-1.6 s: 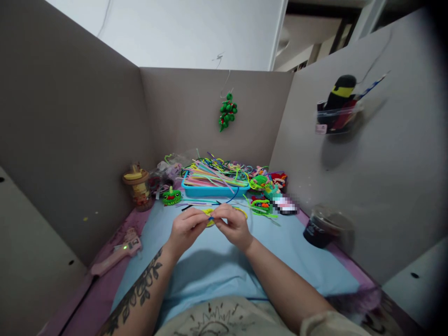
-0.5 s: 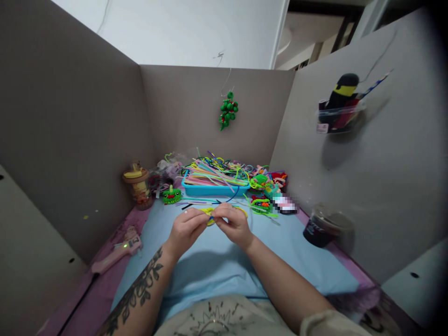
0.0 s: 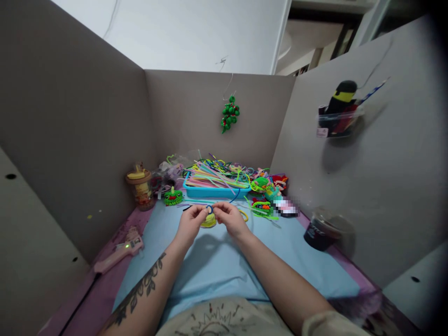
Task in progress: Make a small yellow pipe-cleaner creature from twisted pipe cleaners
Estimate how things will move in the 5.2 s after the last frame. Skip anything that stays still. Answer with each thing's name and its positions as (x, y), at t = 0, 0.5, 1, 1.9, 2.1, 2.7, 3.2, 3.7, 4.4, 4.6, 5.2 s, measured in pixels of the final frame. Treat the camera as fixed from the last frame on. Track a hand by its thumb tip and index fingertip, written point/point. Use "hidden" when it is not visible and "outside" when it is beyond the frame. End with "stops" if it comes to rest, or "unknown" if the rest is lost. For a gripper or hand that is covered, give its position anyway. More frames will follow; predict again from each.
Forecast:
right hand: (213, 209)/(212, 208) (211, 213)/(212, 217) (211, 214)/(213, 218) (211, 215)/(213, 218) (212, 213)/(213, 215) (211, 214)/(213, 217) (212, 213)/(213, 216) (213, 214)/(214, 215) (214, 212)/(215, 212) (214, 212)/(215, 215) (216, 214)/(214, 217)

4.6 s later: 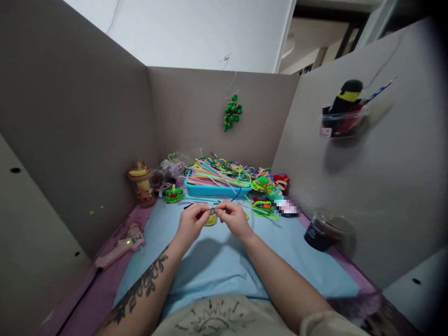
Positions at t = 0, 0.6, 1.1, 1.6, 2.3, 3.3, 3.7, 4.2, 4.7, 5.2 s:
left hand: (210, 212)/(212, 215) (210, 215)/(213, 216) (209, 214)/(212, 215) (210, 212)/(213, 210) (209, 208)/(210, 211) (212, 225)/(209, 202) (210, 227)/(210, 203) (211, 217)/(213, 204) (213, 217)/(214, 210) (213, 217)/(214, 213)
right hand: (215, 210)/(215, 213) (217, 212)/(215, 215) (217, 213)/(214, 216) (217, 208)/(216, 211) (214, 207)/(213, 205) (214, 214)/(217, 212) (214, 219)/(215, 217) (214, 212)/(217, 207) stops

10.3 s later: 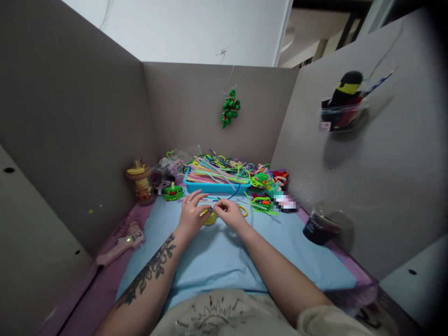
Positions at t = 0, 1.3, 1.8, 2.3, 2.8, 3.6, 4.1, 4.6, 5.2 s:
yellow pipe-cleaner creature: (209, 218) (209, 218) (207, 217) (207, 217) (205, 206) stops
left hand: (209, 210)/(212, 209) (208, 216)/(211, 202) (208, 228)/(207, 202) (209, 224)/(207, 207) (206, 213)/(204, 197) (208, 208)/(201, 194) stops

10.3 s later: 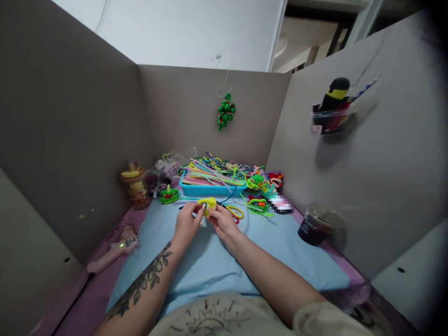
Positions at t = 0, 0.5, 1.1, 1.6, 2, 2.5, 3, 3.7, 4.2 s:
left hand: (204, 209)/(204, 208) (203, 210)/(206, 209) (204, 212)/(206, 211) (205, 212)/(205, 214) (204, 212)/(204, 215) (206, 213)/(207, 217) (204, 209)/(205, 213) stops

